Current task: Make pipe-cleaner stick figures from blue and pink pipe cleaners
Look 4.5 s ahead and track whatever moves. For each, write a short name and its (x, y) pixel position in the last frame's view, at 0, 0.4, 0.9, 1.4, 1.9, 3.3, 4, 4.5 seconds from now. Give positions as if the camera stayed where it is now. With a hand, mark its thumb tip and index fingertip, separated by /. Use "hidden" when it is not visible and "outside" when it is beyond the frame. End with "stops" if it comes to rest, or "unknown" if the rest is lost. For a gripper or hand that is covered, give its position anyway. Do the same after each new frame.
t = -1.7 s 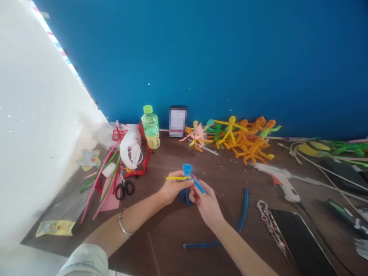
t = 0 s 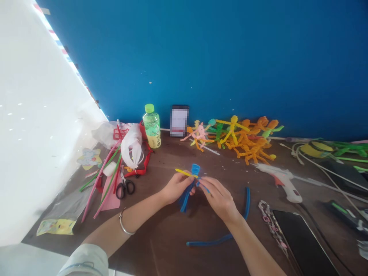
blue pipe-cleaner figure with yellow arm: (192, 179) (197, 177) (197, 177) (194, 177) (196, 177) (192, 181) (196, 175) (200, 179)
left hand: (195, 176)/(197, 183) (196, 180)/(198, 179) (195, 178)/(197, 186) (193, 175)/(194, 188) (195, 179)/(193, 190) (195, 174)/(193, 189) (196, 178)/(191, 195) (196, 182)/(198, 192)
right hand: (204, 188)/(197, 182) (199, 181)/(201, 183) (201, 181)/(203, 182) (204, 190)/(197, 181) (200, 183)/(197, 181) (202, 187)/(192, 183) (202, 181)/(200, 179) (200, 182)/(199, 185)

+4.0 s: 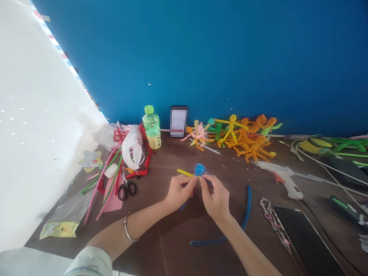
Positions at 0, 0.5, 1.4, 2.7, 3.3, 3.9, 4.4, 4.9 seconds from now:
blue pipe-cleaner figure with yellow arm: (197, 174) (201, 178) (182, 167) (185, 169) (181, 165) (179, 165) (183, 166) (183, 169)
long blue pipe cleaner: (227, 238) (227, 238) (227, 238) (227, 238) (229, 245) (220, 182) (201, 164) (195, 177)
left hand: (197, 177)/(192, 194) (198, 181)/(199, 191) (183, 165)/(183, 167) (185, 170)/(184, 164) (184, 168)/(180, 163) (179, 163)/(180, 165) (183, 167)/(184, 176) (185, 168)/(185, 180)
right hand: (203, 180)/(201, 178) (201, 181)/(200, 184) (210, 174)/(207, 172) (216, 170)/(213, 169) (217, 251)/(212, 239) (202, 178)/(199, 178) (186, 158)/(184, 157) (186, 165)/(186, 165)

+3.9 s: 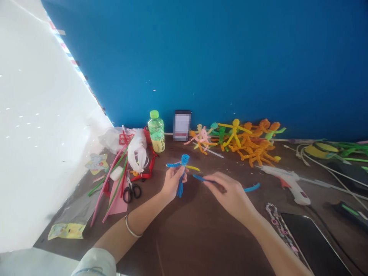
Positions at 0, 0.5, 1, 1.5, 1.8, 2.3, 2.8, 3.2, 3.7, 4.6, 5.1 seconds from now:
blue pipe-cleaner figure with yellow arm: (183, 169) (187, 170) (187, 173) (190, 173) (189, 174) (190, 174) (188, 173) (187, 173) (185, 171) (188, 169) (192, 170)
long blue pipe cleaner: (227, 186) (209, 169) (203, 181) (206, 181) (205, 182) (206, 182) (205, 181) (204, 181) (206, 173) (221, 173) (220, 182)
left hand: (184, 166)/(184, 168) (188, 170)/(188, 180) (189, 172)/(190, 183) (189, 172)/(190, 183) (190, 173)/(189, 183) (191, 173)/(189, 184) (191, 175)/(187, 181) (190, 173)/(185, 180) (186, 170)/(189, 178) (188, 170)/(187, 170) (193, 176)/(189, 166)
right hand: (207, 182)/(204, 182) (191, 162)/(189, 161) (191, 169)/(191, 169) (196, 170)/(194, 168) (194, 172)/(194, 170) (196, 172)/(194, 170) (193, 171)/(193, 170) (192, 172)/(193, 171) (193, 167)/(192, 162) (205, 170)/(200, 168) (199, 175)/(196, 175)

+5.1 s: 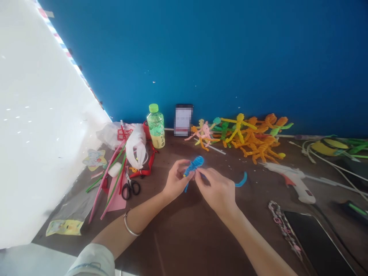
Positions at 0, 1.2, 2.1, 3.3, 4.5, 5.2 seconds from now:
blue pipe-cleaner figure with yellow arm: (193, 167) (192, 168) (196, 167) (198, 169) (193, 180) (193, 179)
long blue pipe cleaner: (225, 182) (223, 181) (233, 176) (243, 173) (221, 180) (220, 183)
left hand: (194, 173)/(190, 163) (192, 172)/(193, 169) (193, 172)/(190, 164) (194, 173)/(196, 177) (189, 176)/(191, 180) (193, 175)/(191, 181)
right hand: (201, 173)/(197, 173) (197, 170)/(196, 171) (214, 164)/(213, 165) (204, 175)/(200, 176) (198, 176)/(199, 179) (196, 177)/(195, 180)

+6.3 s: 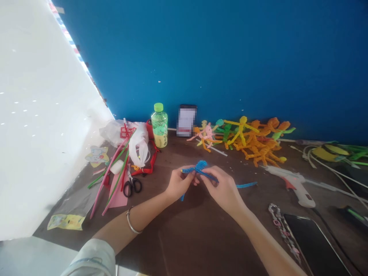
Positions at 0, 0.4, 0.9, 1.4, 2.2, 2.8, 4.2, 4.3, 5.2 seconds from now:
long blue pipe cleaner: (227, 185) (236, 181) (235, 175) (241, 180) (236, 197) (231, 188) (232, 188) (231, 187) (231, 196)
left hand: (197, 171)/(198, 169) (196, 170)/(197, 176) (197, 172)/(198, 178) (199, 176)/(197, 181) (196, 173)/(196, 179) (194, 171)/(197, 171) (199, 174)/(199, 176) (198, 173)/(198, 174) (189, 165)/(190, 163)
right hand: (203, 175)/(201, 174) (207, 175)/(200, 174) (207, 175)/(200, 172) (205, 174)/(202, 175) (201, 177)/(198, 176) (201, 179)/(196, 174) (205, 178)/(214, 183) (202, 177)/(209, 182) (194, 176)/(191, 169)

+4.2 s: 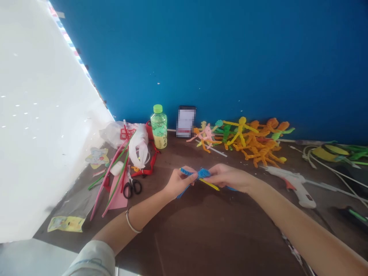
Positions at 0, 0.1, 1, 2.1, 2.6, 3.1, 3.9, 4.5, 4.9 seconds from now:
blue pipe-cleaner figure with yellow arm: (199, 175) (199, 174) (189, 169) (194, 171) (189, 170) (189, 172) (193, 171) (186, 169) (190, 171)
long blue pipe cleaner: (232, 189) (230, 188) (231, 196) (238, 196) (225, 187) (223, 185) (241, 191) (228, 188) (226, 175)
left hand: (198, 175)/(198, 176) (198, 174)/(198, 175) (188, 166)/(190, 163) (196, 170)/(196, 170) (188, 165)/(190, 166) (189, 166)/(190, 169) (194, 169)/(193, 169) (185, 163)/(188, 167) (190, 166)/(192, 169)
right hand: (204, 179)/(214, 184) (201, 177)/(208, 183) (194, 177)/(191, 169) (203, 170)/(203, 172) (197, 178)/(193, 175) (202, 176)/(197, 176) (205, 170)/(205, 173) (199, 180)/(192, 175) (207, 172)/(202, 171)

